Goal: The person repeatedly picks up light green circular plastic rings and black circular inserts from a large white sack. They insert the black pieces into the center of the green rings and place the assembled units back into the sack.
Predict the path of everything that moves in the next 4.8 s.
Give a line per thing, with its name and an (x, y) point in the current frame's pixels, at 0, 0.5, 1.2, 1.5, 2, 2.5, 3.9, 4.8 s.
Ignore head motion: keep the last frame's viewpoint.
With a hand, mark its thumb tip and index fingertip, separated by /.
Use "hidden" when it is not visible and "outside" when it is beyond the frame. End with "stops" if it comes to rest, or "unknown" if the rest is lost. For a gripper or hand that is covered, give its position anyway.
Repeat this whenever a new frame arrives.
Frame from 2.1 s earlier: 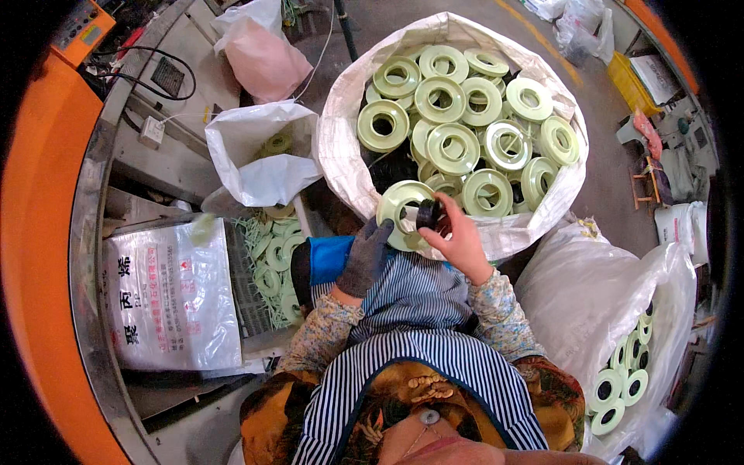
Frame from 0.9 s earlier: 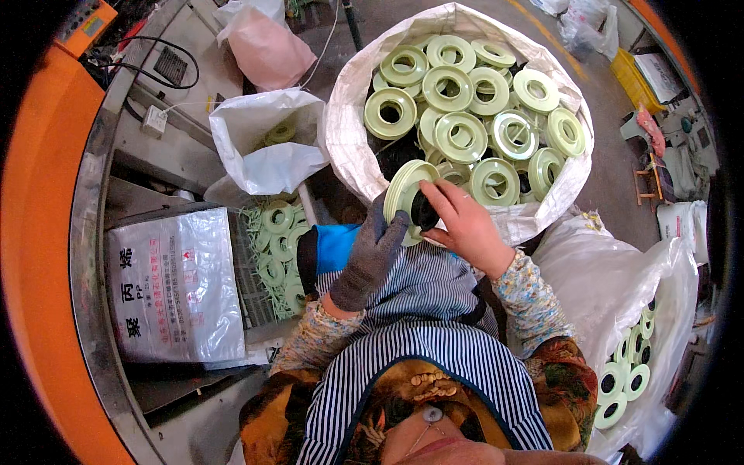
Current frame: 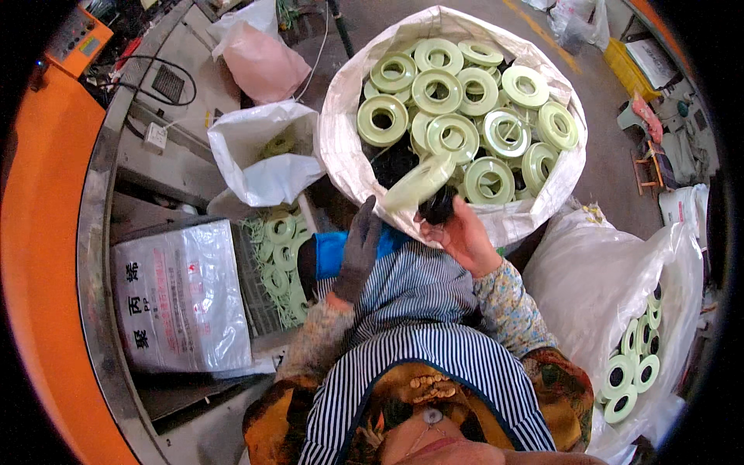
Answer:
light green plastic ring: hidden (422, 178) (399, 198) (391, 208) (379, 212) (406, 210) hidden hidden
black circular insert: hidden (447, 192) (414, 205) (410, 211) (397, 215) (420, 218) hidden hidden
light green plastic ring: (382, 120) (382, 120) (382, 120) (382, 120) (382, 120) (382, 120) (378, 162) (383, 198)
black circular insert: hidden hidden hidden hidden hidden hidden (394, 162) (399, 201)
left hand: (384, 220)/(383, 198) (413, 187)/(405, 173) (408, 228)/(397, 185) (390, 229)/(387, 206) (377, 231)/(368, 203) (411, 220)/(408, 188) (373, 181)/(366, 158) (380, 217)/(376, 186)
right hand: (453, 197)/(424, 198) (441, 197)/(448, 183) (420, 226)/(413, 176) (412, 233)/(411, 183) (409, 238)/(414, 186) (418, 247)/(425, 189) (402, 184)/(401, 159) (407, 217)/(422, 161)

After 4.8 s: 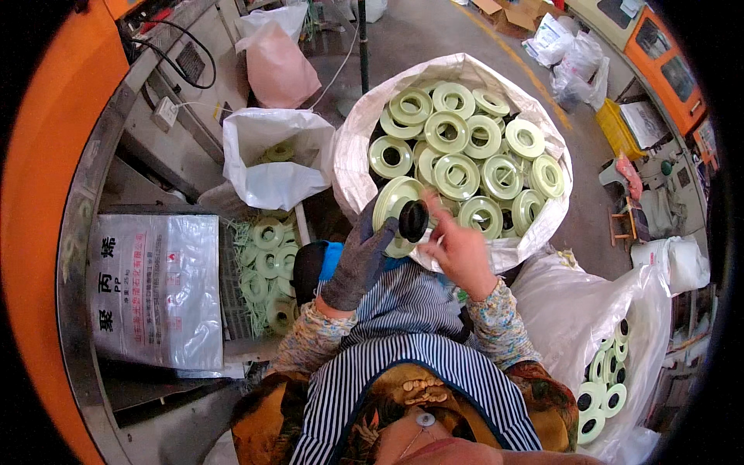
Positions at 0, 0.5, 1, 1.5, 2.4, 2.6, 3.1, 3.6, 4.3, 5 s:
light green plastic ring: (391, 156) (391, 156) (387, 161) (382, 169) (409, 215) (409, 209) (410, 223) (660, 349) hidden hidden
black circular insert: hidden hidden hidden (418, 176) (420, 222) (423, 213) (419, 227) (655, 348) hidden hidden
light green plastic ring: (410, 106) (410, 106) (410, 106) (410, 106) (410, 106) (410, 106) (410, 106) (410, 106) (410, 106) (402, 144)
left hand: (394, 232)/(398, 203) (406, 222)/(404, 198) (380, 183)/(379, 168) (377, 172)/(375, 160) (403, 233)/(407, 205) (399, 228)/(412, 207) (406, 225)/(400, 202) (381, 152)/(376, 146) (387, 171)/(389, 167) (392, 176)/(394, 168)
right hand: (418, 236)/(437, 189) (420, 240)/(430, 196) (432, 200)/(422, 194) (426, 175)/(425, 168) (424, 240)/(417, 198) (418, 229)/(429, 200) (441, 226)/(446, 206) (523, 222)/(506, 201) (395, 202)/(396, 197) (411, 200)/(412, 194)

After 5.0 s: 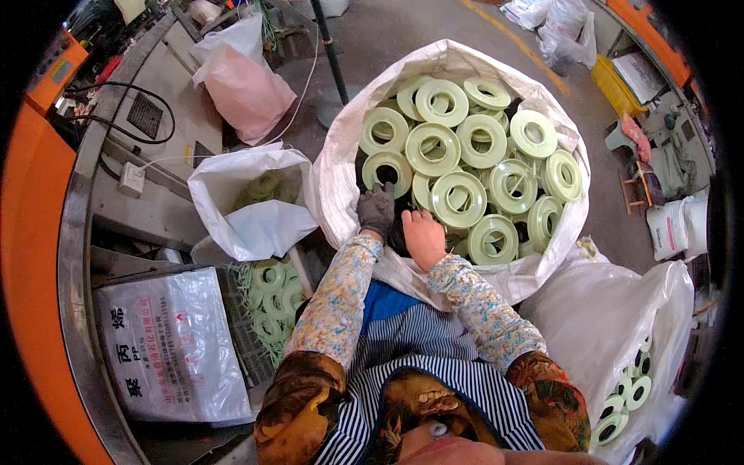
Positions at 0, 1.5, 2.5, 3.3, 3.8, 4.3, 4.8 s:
light green plastic ring: (387, 174) outside hidden hidden hidden hidden hidden
black circular insert: (399, 234) (422, 274) (688, 346) hidden hidden hidden hidden
light green plastic ring: (384, 131) (384, 131) (384, 131) (380, 147) (366, 160) (322, 207) (377, 279)
left hand: (385, 197)/(385, 187) (401, 305)/(387, 263) (364, 215)/(358, 201) (378, 172)/(371, 157) (375, 180)/(374, 162) (323, 207)/(323, 195) (381, 273)/(377, 250)
right hand: (409, 227)/(409, 220) (422, 302)/(420, 249) (619, 279)/(606, 230) (425, 238)/(427, 228) (388, 207)/(385, 194) (388, 170)/(391, 163) (396, 288)/(388, 246)

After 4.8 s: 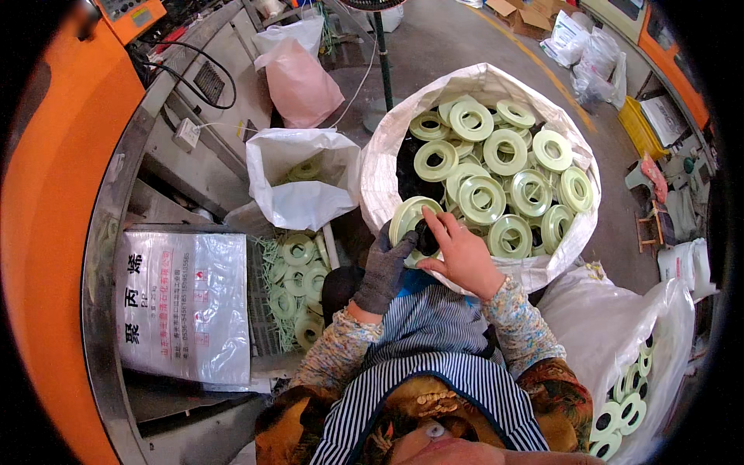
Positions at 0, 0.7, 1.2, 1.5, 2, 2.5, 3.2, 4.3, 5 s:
light green plastic ring: (416, 229) (441, 232) (450, 230) (475, 243) (673, 336) hidden hidden hidden hidden
black circular insert: (427, 237) (450, 236) (454, 239) (467, 245) (670, 349) hidden hidden hidden hidden
light green plastic ring: hidden (425, 180) (425, 180) (425, 180) (425, 180) (423, 180) (417, 213) (461, 226) (462, 237)
black circular insert: hidden hidden hidden hidden hidden hidden (424, 212) (455, 234) (459, 245)
left hand: (414, 239)/(413, 222) (421, 255)/(433, 234) (432, 241)/(427, 218) (449, 264)/(445, 235) (419, 199)/(406, 184) (417, 206)/(410, 191) (410, 228)/(405, 210) (427, 248)/(444, 218) (433, 261)/(450, 227)
right hand: (426, 252)/(427, 209) (449, 261)/(446, 211) (459, 231)/(450, 232) (488, 243)/(470, 236) (590, 244)/(561, 213) (417, 211)/(428, 214) (430, 234)/(434, 224) (467, 257)/(464, 250) (460, 268)/(458, 224)

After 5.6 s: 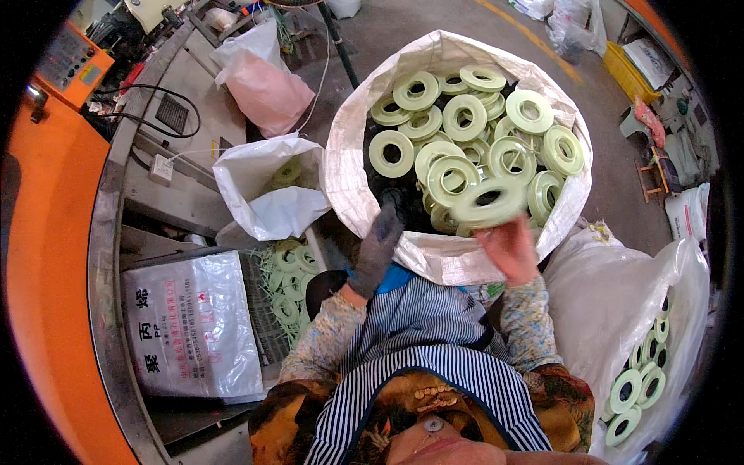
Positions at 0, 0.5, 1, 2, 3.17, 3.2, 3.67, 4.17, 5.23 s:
light green plastic ring: (489, 202) (433, 217) (426, 224) (417, 227) (416, 226) (417, 226) (413, 219) (572, 197) hidden
black circular insert: (489, 200) (444, 219) (441, 227) (432, 224) (432, 225) (433, 226) (431, 220) (573, 191) hidden
light green plastic ring: (391, 153) (391, 153) (391, 153) (391, 153) (391, 153) (391, 153) (391, 153) (391, 153) (385, 180)
left hand: (401, 232)/(394, 208) (429, 230)/(426, 203) (415, 227)/(424, 205) (431, 252)/(426, 212) (433, 254)/(411, 210) (432, 253)/(410, 211) (407, 224)/(415, 201) (389, 217)/(378, 199) (373, 181)/(381, 177)
right hand: (522, 205)/(496, 195) (452, 237)/(431, 203) (440, 249)/(439, 195) (452, 237)/(413, 231) (444, 237)/(419, 211) (444, 238)/(420, 211) (434, 238)/(424, 200) (589, 217)/(561, 191) (433, 203)/(436, 194)

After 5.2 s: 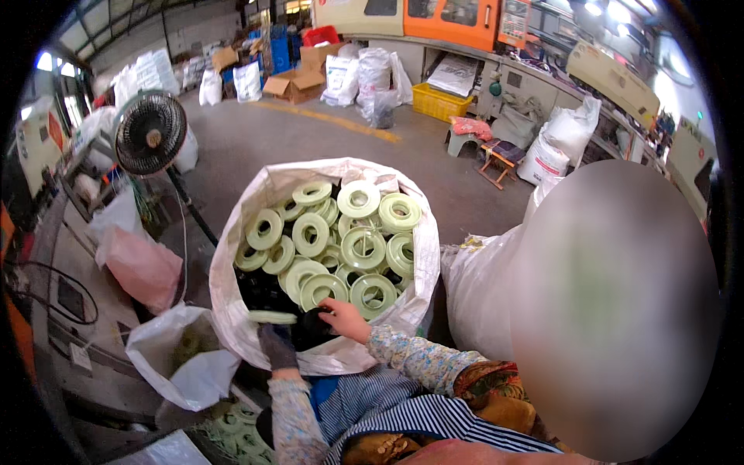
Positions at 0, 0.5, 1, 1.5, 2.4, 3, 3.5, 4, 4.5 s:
light green plastic ring: (273, 316) (314, 329) (309, 343) (326, 371) (308, 387) (313, 385) (317, 376) (324, 373) (324, 383)
black circular insert: (317, 320) (331, 335) (356, 326) (336, 351) (338, 359) (339, 358) (338, 356) (347, 349) (343, 359)
left hand: (264, 321)/(269, 315) (328, 332)/(316, 317) (333, 345)/(317, 326) (345, 364)/(323, 342) (336, 372)/(309, 356) (332, 372)/(314, 349) (333, 368)/(317, 342) (342, 364)/(323, 337) (336, 373)/(319, 341)
right hand: (319, 315)/(318, 308) (329, 330)/(320, 325) (358, 315)/(352, 305) (338, 347)/(318, 336) (363, 371)/(318, 342) (366, 365)/(319, 350) (359, 368)/(320, 342) (368, 360)/(327, 344) (363, 358)/(333, 374)

